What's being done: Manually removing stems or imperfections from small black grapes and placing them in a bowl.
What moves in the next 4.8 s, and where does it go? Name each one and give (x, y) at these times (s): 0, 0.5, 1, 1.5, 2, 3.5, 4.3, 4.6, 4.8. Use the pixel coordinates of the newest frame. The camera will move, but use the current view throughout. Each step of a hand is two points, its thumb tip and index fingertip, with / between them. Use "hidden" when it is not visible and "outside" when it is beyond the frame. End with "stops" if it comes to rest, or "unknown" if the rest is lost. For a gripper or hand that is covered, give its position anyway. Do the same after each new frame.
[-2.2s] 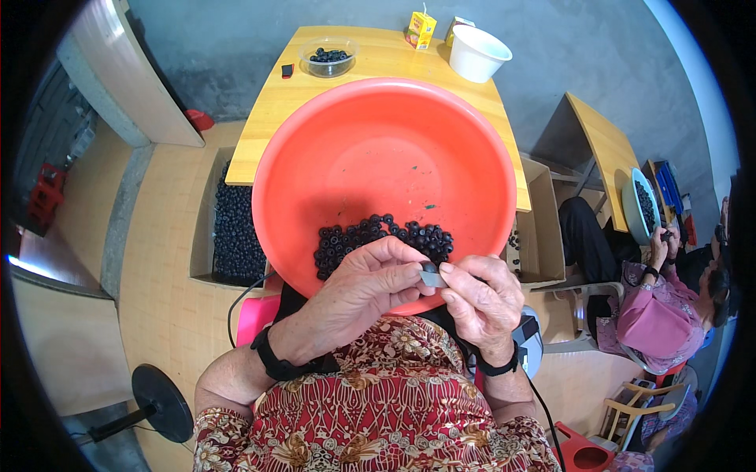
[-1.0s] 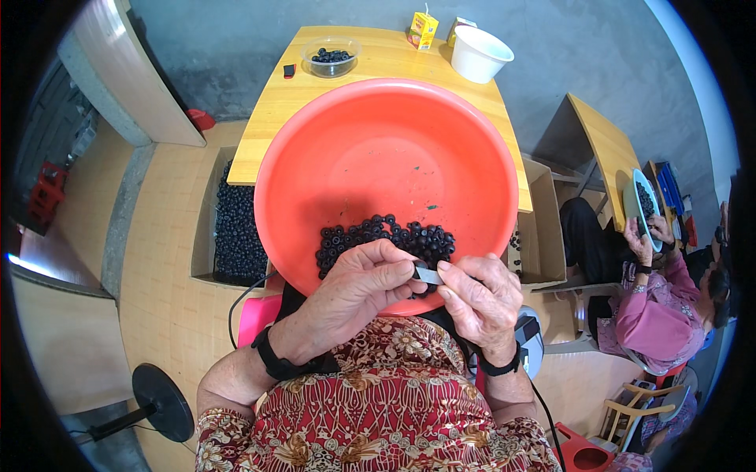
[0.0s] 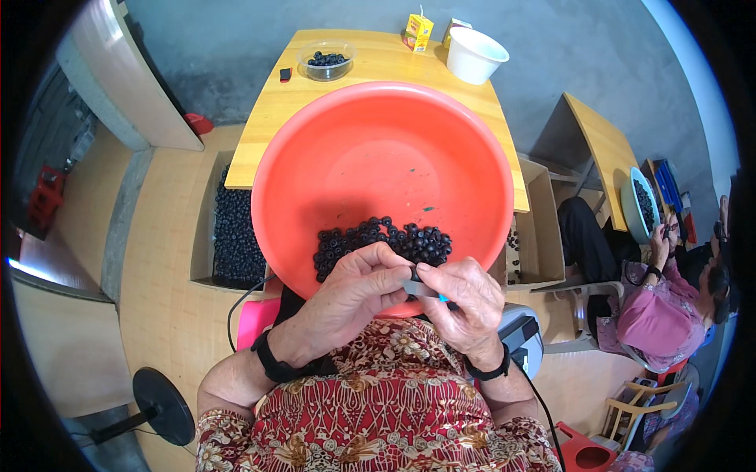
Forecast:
small blade with blue handle: (424, 290) (419, 293) (452, 265) hidden hidden (450, 280) (427, 292) (425, 290) (425, 285)
small black grape: (415, 273) (411, 277) (197, 190) hidden hidden hidden hidden hidden hidden
left hand: (399, 268)/(403, 267) (394, 273)/(398, 272) (195, 197)/(193, 189) (361, 259)/(364, 246) (379, 260)/(381, 252) (413, 270)/(422, 257) (412, 271)/(421, 261) stops
right hand: (422, 291)/(424, 267) (418, 291)/(422, 269) (448, 274)/(455, 250) (468, 257)/(473, 238) (462, 257)/(466, 238) (431, 280)/(439, 256) (428, 299)/(431, 271) (428, 296)/(431, 269) (430, 293)/(431, 269)

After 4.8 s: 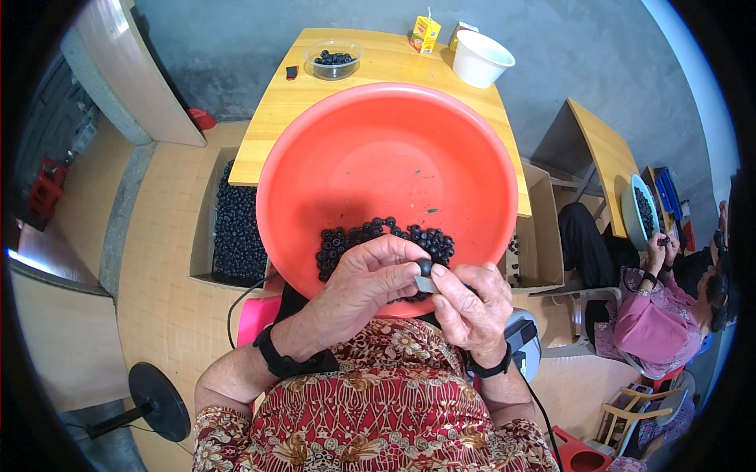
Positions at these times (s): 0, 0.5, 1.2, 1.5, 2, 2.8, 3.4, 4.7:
small blade with blue handle: (429, 286) (429, 277) (428, 281) (401, 278) (448, 279) (474, 262) (457, 261) (440, 257)
small black grape: (424, 267) (421, 266) (418, 261) (404, 263) hidden hidden hidden hidden
left hand: (412, 269)/(421, 259) (406, 266)/(415, 262) (405, 264)/(412, 260) (393, 265)/(395, 260) (235, 217)/(230, 208) (348, 274)/(353, 270) (375, 260)/(375, 247) (407, 251)/(410, 236)
right hand: (433, 294)/(435, 270) (434, 287)/(437, 265) (421, 283)/(433, 257) (415, 284)/(419, 252) (448, 283)/(442, 259) (465, 255)/(465, 238) (440, 257)/(440, 242) (423, 260)/(430, 248)

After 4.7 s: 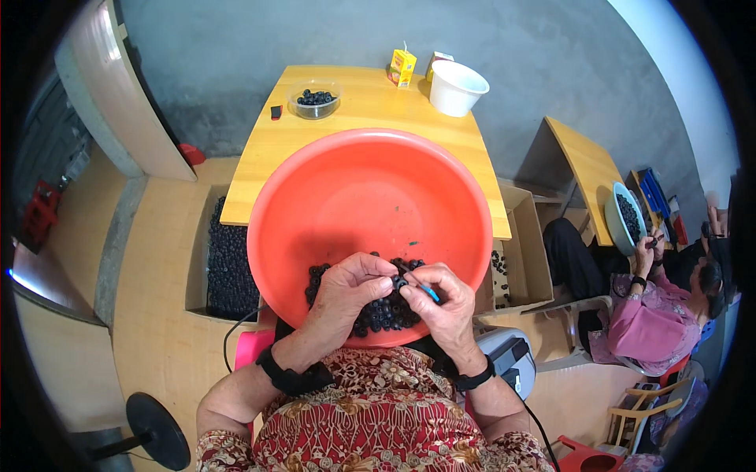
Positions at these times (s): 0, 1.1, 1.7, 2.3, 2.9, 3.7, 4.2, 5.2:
small blade with blue handle: (421, 287) (428, 302) (426, 299) (417, 307) (411, 307) (413, 300) (410, 301) (410, 315)
small black grape: (399, 283) (405, 292) (404, 294) (403, 289) (400, 287) (400, 294) stops
left hand: (389, 283)/(391, 269) (394, 291)/(401, 289) (392, 296)/(392, 287) (391, 291)/(398, 282) (391, 292)/(395, 282) (387, 293)/(393, 285) (383, 293)/(392, 289) (386, 295)/(393, 295)
right hand: (405, 290)/(411, 278) (409, 303)/(413, 285) (405, 306)/(409, 284) (412, 308)/(412, 288) (410, 309)/(409, 283) (421, 309)/(420, 291) (421, 308)/(416, 292) (408, 313)/(409, 292)

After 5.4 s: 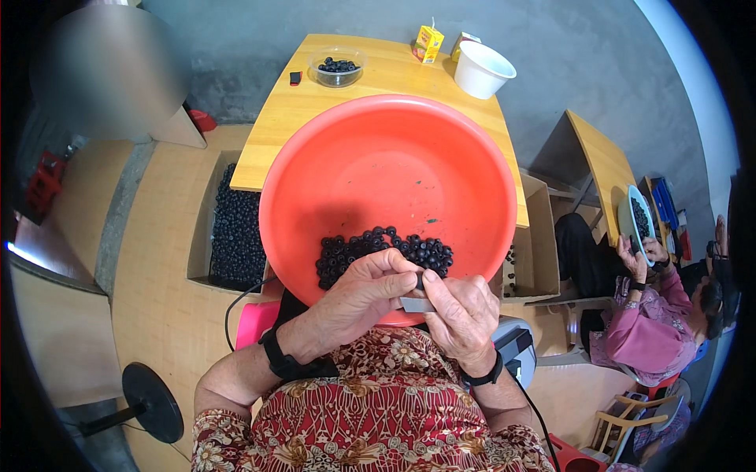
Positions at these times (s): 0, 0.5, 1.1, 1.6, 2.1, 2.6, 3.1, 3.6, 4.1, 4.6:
small blade with blue handle: (418, 304) (466, 287) (484, 274) (470, 272) (451, 291) (464, 289) (446, 315) (462, 293) (462, 289) (455, 292)
small black grape: (421, 280) (234, 201) hidden hidden hidden hidden hidden hidden hidden hidden
left hand: (407, 276)/(413, 275) (232, 212)/(227, 201) (361, 268)/(363, 260) (363, 262)/(367, 254) (417, 275)/(423, 270) (424, 287)/(432, 277) (424, 282)/(433, 277) (421, 278)/(429, 272) stops
right hand: (431, 298)/(427, 279) (459, 287)/(462, 268) (471, 270)/(476, 254) (459, 269)/(462, 253) (434, 289)/(443, 270) (441, 293)/(453, 271) (442, 301)/(450, 284) (438, 295)/(449, 270) (441, 285)/(451, 272) (434, 293)/(444, 271)

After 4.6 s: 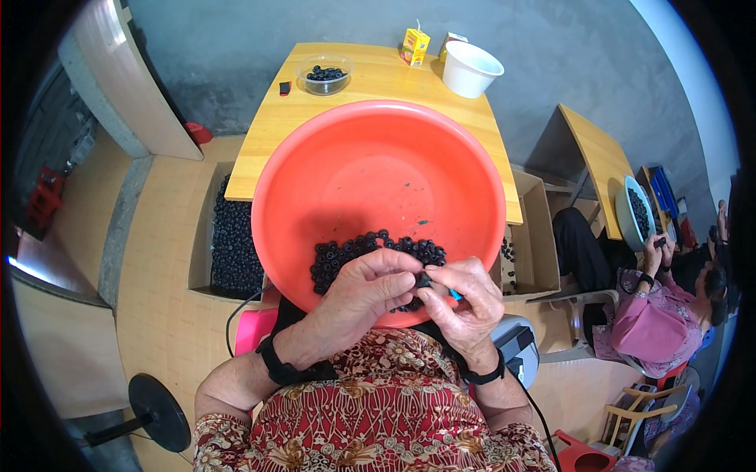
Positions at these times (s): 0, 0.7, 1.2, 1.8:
small blade with blue handle: (444, 290) (431, 311) (418, 305) (432, 292)
right hand: (423, 291)/(432, 270) (421, 306)/(424, 276) (420, 309)/(418, 284) (432, 301)/(435, 276)

